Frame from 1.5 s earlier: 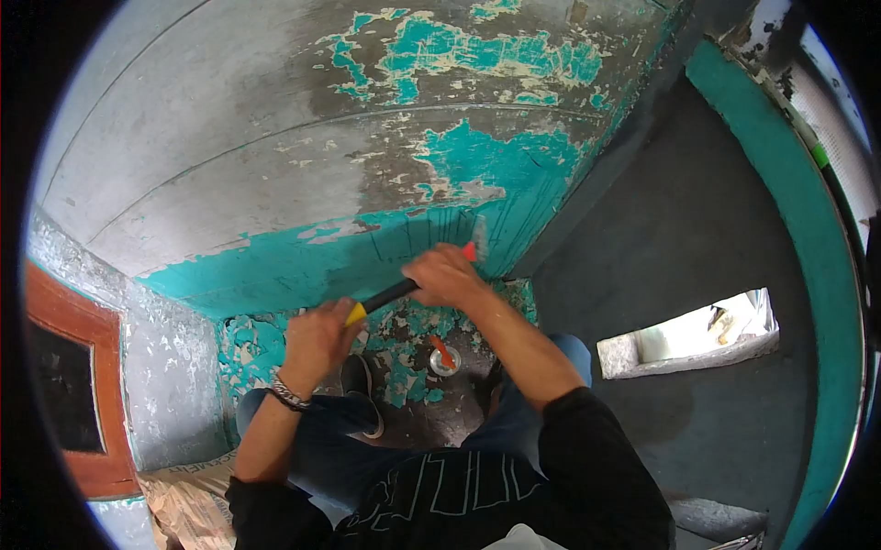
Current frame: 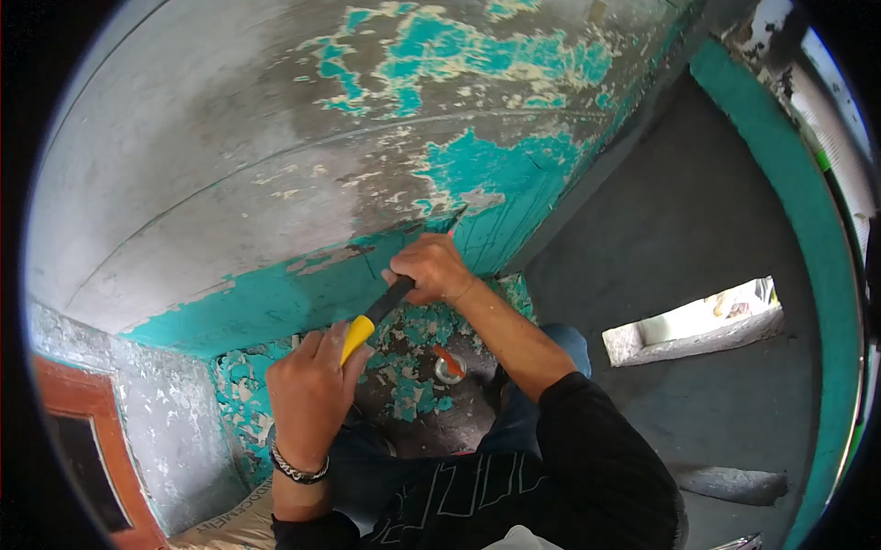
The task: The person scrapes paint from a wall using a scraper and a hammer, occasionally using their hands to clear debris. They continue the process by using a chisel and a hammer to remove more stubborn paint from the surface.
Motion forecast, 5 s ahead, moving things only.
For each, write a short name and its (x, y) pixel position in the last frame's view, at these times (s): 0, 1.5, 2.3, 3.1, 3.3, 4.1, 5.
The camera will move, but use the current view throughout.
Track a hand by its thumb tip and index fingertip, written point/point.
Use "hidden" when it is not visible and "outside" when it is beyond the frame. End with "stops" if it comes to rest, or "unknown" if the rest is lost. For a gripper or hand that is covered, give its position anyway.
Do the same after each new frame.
long paint scraper with yellow, black and red handle: (398, 290) (438, 266) (452, 261) (433, 285) (455, 307) (451, 281) (447, 290)
left hand: (363, 350)/(347, 327) (406, 317)/(389, 298) (422, 308)/(407, 289) (382, 366)/(371, 351) (419, 371)/(411, 358) (425, 329)/(410, 330) (420, 347)/(406, 342)
right hand: (398, 281)/(399, 275) (441, 252)/(445, 247) (451, 256)/(451, 245) (476, 279)/(465, 280) (497, 245)/(470, 250) (500, 214)/(474, 225) (491, 220)/(463, 237)

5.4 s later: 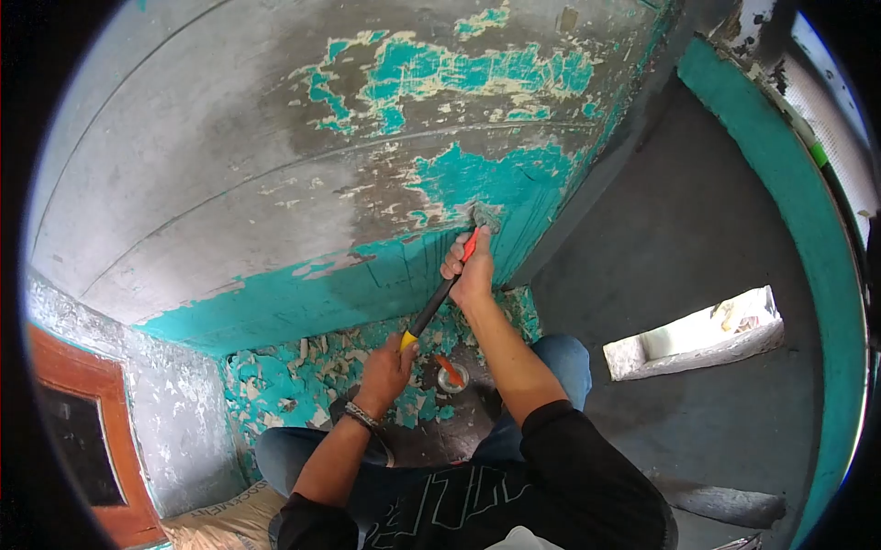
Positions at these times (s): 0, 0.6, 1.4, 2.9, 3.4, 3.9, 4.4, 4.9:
long paint scraper with yellow, black and red handle: (440, 293) (453, 297) (444, 295) (459, 299) (461, 289) (451, 305) (464, 289) (450, 293)
left hand: (414, 344)/(400, 344) (425, 346)/(407, 345) (421, 343)/(404, 341) (438, 349)/(423, 351) (435, 332)/(418, 333) (429, 351)/(413, 350) (437, 336)/(420, 337) (419, 343)/(405, 342)
right hand: (488, 223)/(460, 236) (507, 233)/(483, 242) (496, 225)/(471, 237) (505, 229)/(481, 243) (515, 229)/(488, 238) (498, 237)/(472, 251) (519, 228)/(490, 238) (504, 234)/(474, 243)

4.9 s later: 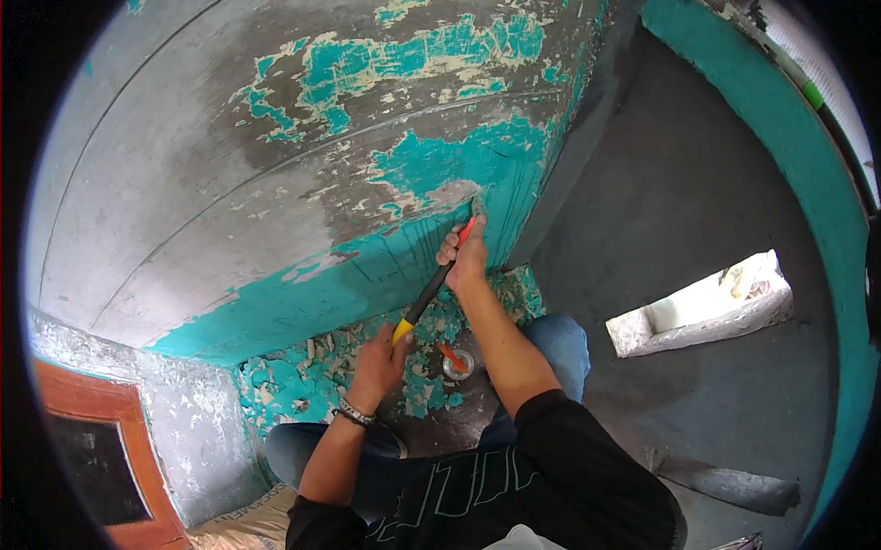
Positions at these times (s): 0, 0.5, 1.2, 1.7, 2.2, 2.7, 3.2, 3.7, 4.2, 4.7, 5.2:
long paint scraper with yellow, black and red handle: (435, 282) (452, 272) (441, 284) (466, 271) (450, 265) (457, 261) (478, 278) (468, 265) (464, 260) (471, 251) (483, 272)
left hand: (408, 335)/(395, 335) (425, 319)/(412, 321) (419, 332)/(410, 314) (440, 318)/(432, 302) (421, 307)/(411, 294) (427, 305)/(418, 293) (462, 334)/(449, 318) (441, 313)/(436, 300) (437, 305)/(429, 293) (442, 293)/(431, 283) (465, 322)/(460, 308)
right hand: (486, 215)/(456, 228) (496, 202)/(477, 219) (481, 210)/(461, 230) (508, 200)/(485, 218) (502, 202)/(476, 217) (508, 198)/(483, 213) (508, 205)/(487, 227) (511, 196)/(488, 216) (509, 195)/(484, 212) (517, 190)/(493, 206) (517, 202)/(494, 222)

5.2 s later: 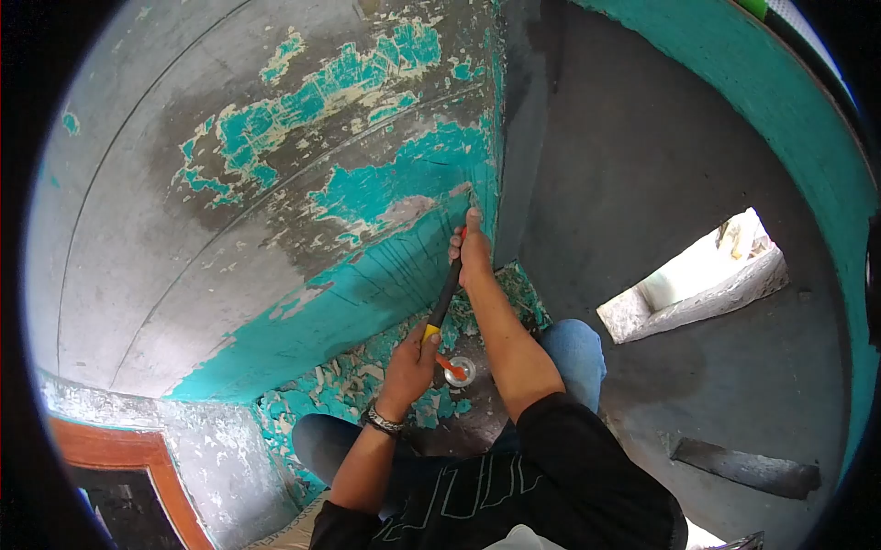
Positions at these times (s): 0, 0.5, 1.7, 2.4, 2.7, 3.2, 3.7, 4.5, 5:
long paint scraper with yellow, black and red handle: (450, 282) (444, 253) (453, 265) (454, 268) (449, 263) (459, 266) (463, 265) (450, 260) (433, 292)
left hand: (435, 335)/(432, 322) (408, 299)/(402, 287) (435, 332)/(424, 313) (434, 327)/(427, 316) (425, 316)/(418, 307) (439, 322)/(431, 311) (446, 323)/(438, 318) (417, 317)/(407, 299) (430, 354)/(421, 341)
right hand: (475, 204)/(457, 229) (483, 188)/(459, 209) (477, 183)/(460, 212) (482, 196)/(462, 221) (482, 192)/(460, 215) (485, 193)/(467, 220) (491, 190)/(472, 216) (496, 193)/(472, 215) (444, 209)/(435, 237)

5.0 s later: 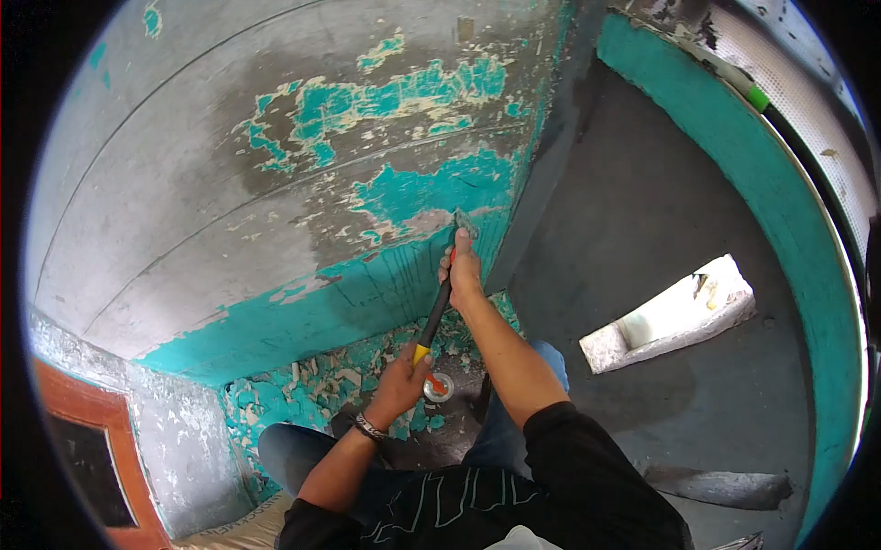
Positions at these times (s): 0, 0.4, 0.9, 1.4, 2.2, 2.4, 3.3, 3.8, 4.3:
long paint scraper with yellow, black and red handle: (440, 301) (423, 301) (434, 295) (441, 294) (436, 302) (424, 299) (426, 283) (429, 292) (426, 291)
left hand: (431, 358)/(421, 345) (408, 346)/(403, 347) (419, 337)/(411, 347) (430, 340)/(421, 349) (431, 350)/(428, 357) (414, 340)/(409, 350) (412, 340)/(409, 349) (409, 349)/(399, 353) (408, 349)/(395, 351)
right hand: (463, 226)/(449, 251) (445, 229)/(435, 249) (461, 219)/(447, 242) (462, 222)/(451, 243) (439, 229)/(438, 250) (438, 226)/(433, 246) (454, 221)/(445, 229) (474, 227)/(476, 213) (465, 229)/(467, 214)

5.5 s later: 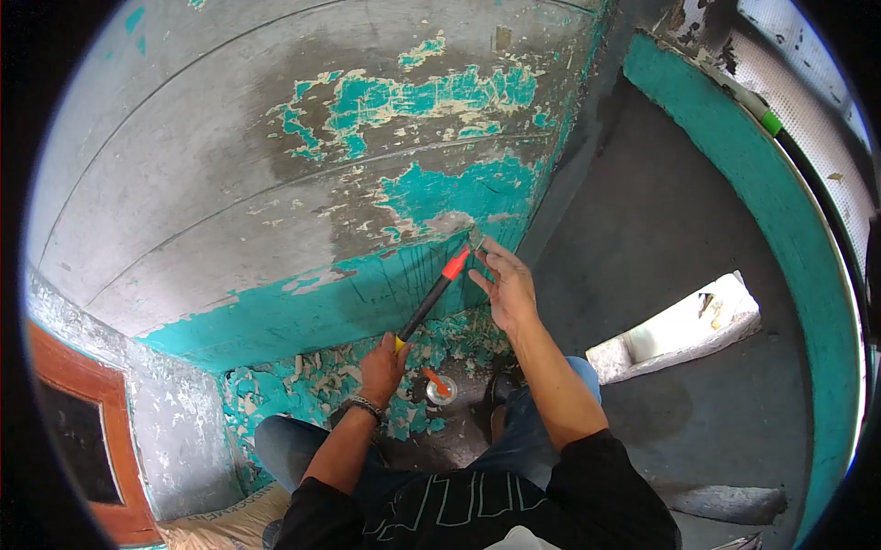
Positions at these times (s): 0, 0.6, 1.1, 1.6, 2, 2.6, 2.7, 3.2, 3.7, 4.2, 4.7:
long paint scraper with yellow, black and red handle: (434, 294) (440, 320) (439, 322) (418, 296) (458, 301) (312, 302) (290, 306) (303, 270) (302, 253) (332, 260) (325, 266)
left hand: (408, 344)/(392, 343) (401, 359)/(388, 347) (395, 360)/(384, 345) (380, 345)/(368, 335) (416, 347)/(407, 341) (262, 374)/(257, 355) (241, 374)/(235, 355) (236, 330)/(226, 323) (225, 296)/(214, 297) (197, 325)/(214, 302) (178, 412)/(213, 409)
right hand: (489, 256)/(482, 239) (530, 264)/(526, 246) (520, 281)/(498, 262) (525, 293)/(505, 284) (515, 307)/(517, 292) (316, 275)/(329, 266) (294, 281)/(308, 271) (312, 262)/(317, 248) (307, 248)/(317, 238) (326, 250)/(348, 247) (310, 262)/(317, 253)

